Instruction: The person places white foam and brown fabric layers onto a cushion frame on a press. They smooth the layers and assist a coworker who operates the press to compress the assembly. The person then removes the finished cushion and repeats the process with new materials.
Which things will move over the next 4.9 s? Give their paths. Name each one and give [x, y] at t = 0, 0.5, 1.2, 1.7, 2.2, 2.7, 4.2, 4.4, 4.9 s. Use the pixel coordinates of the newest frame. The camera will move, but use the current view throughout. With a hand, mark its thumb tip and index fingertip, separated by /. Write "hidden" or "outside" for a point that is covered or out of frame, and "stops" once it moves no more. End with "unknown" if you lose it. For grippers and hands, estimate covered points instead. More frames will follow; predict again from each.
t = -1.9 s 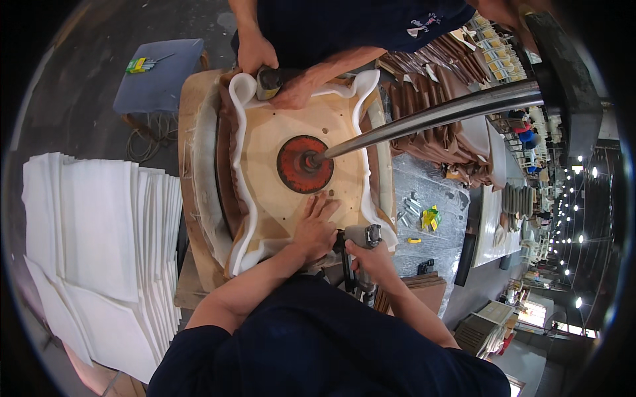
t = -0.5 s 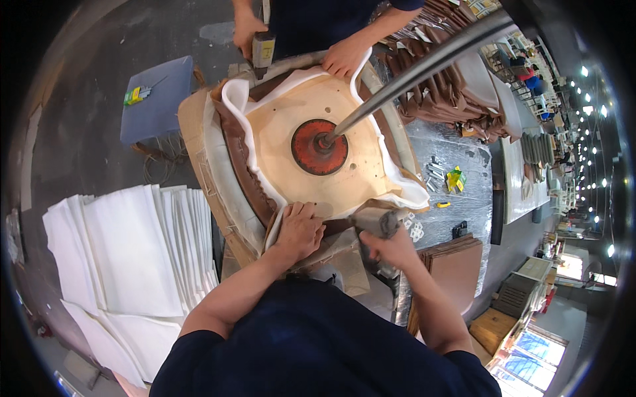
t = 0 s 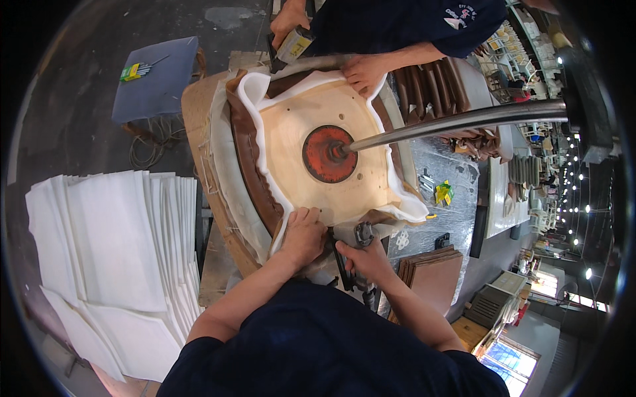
grey pneumatic staple gun: [355, 238] [347, 237] [391, 228] [389, 216] [384, 220] [378, 222] [365, 227] stops
left hand: [324, 234]/[322, 233] [321, 234]/[319, 229] [359, 223]/[361, 214] [360, 218]/[359, 212] [357, 221]/[353, 215] [352, 225]/[347, 218] [341, 227]/[337, 217] [339, 226]/[335, 218] [335, 223]/[334, 210]
right hand: [337, 243]/[343, 251] [331, 241]/[337, 237] [374, 232]/[376, 234] [374, 223]/[380, 229] [368, 228]/[375, 228] [363, 228]/[371, 227] [351, 235]/[358, 230] [352, 240]/[357, 233] [348, 237]/[356, 236]

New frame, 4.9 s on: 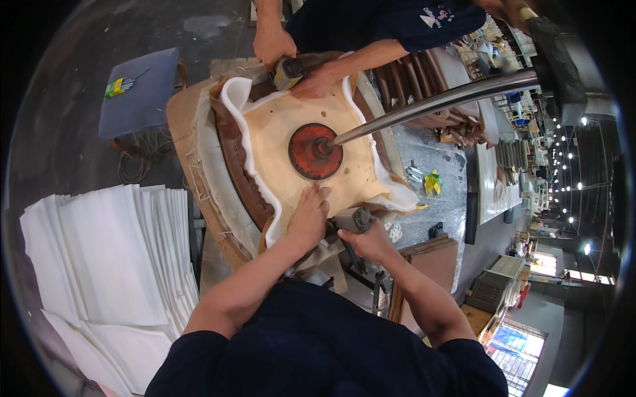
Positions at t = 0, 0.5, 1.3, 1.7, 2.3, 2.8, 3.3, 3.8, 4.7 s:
grey pneumatic staple gun: [353, 222] [354, 227] [348, 227] [369, 259] [403, 240] [397, 231] [395, 231] [405, 226] [405, 226]
left hand: [326, 220]/[324, 207] [327, 229]/[325, 204] [319, 226]/[319, 194] [318, 225]/[316, 191] [297, 215]/[297, 192] [322, 250]/[320, 228] [334, 245]/[329, 226] [322, 263]/[321, 249] [266, 226]/[247, 205]
right hand: [340, 232]/[347, 230] [340, 238]/[347, 240] [332, 237]/[339, 238] [354, 265]/[365, 240] [402, 229]/[402, 230] [402, 219]/[400, 220] [403, 221]/[405, 223] [384, 227]/[388, 220] [409, 186]/[412, 180]

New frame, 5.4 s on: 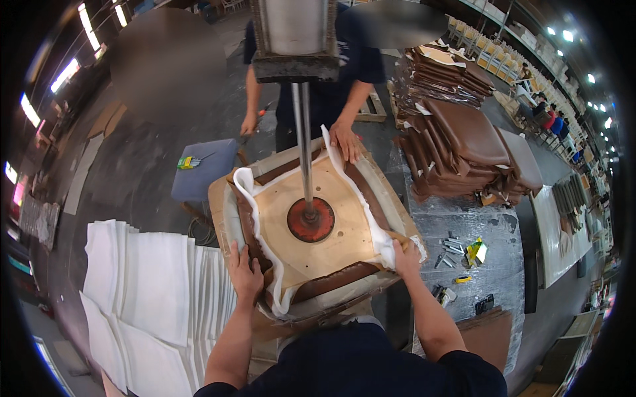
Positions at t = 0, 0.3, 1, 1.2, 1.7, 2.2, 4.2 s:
brown leather sheet with tan backing: [487, 340] [487, 340] [487, 340] [487, 340] [482, 356] [482, 349] [527, 329]
square cushion mold: [313, 233] [311, 231] [318, 226] [318, 223] [324, 217] [298, 226] [307, 230]
brown seat cushion with plywood base: [313, 228] [312, 230] [406, 187] stops
left hand: [255, 259]/[245, 244] [252, 258]/[243, 242] [331, 291]/[336, 277] [339, 302]/[348, 282] [356, 305]/[351, 280] [342, 314]/[336, 287] [389, 289]/[392, 264]
right hand: [392, 240]/[407, 237] [387, 241]/[402, 240] [419, 318]/[418, 319] [452, 339]/[448, 340] [482, 328]/[481, 332] [476, 326]/[474, 327] unknown

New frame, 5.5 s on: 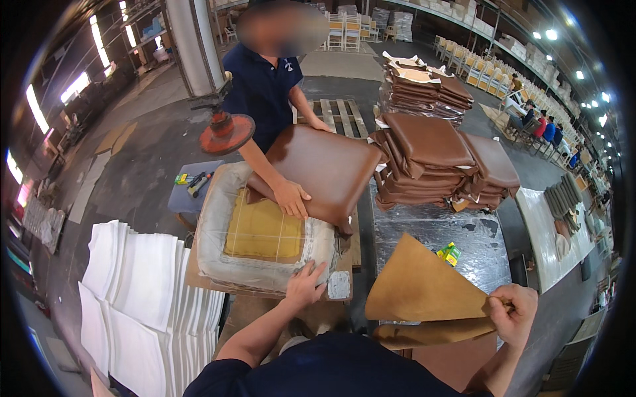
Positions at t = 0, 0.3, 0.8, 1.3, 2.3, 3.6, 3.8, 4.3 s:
brown leather sheet with tan backing: [432, 298] [428, 296] [419, 292] [410, 293] [412, 294] [377, 295] [368, 295] [323, 288]
left hand: [326, 285]/[326, 260] [318, 290]/[318, 264] [315, 291]/[314, 264] [304, 297]/[301, 268] [310, 293]/[303, 266] [278, 304]/[273, 282] [270, 305]/[265, 285] [281, 287]/[290, 273]
right hand: [491, 299]/[496, 299] [482, 294]/[486, 295] [467, 291]/[471, 289] [458, 289]/[462, 286] [456, 294]/[457, 289] [431, 279]/[429, 276] [421, 282]/[419, 280] [363, 289]/[361, 285]

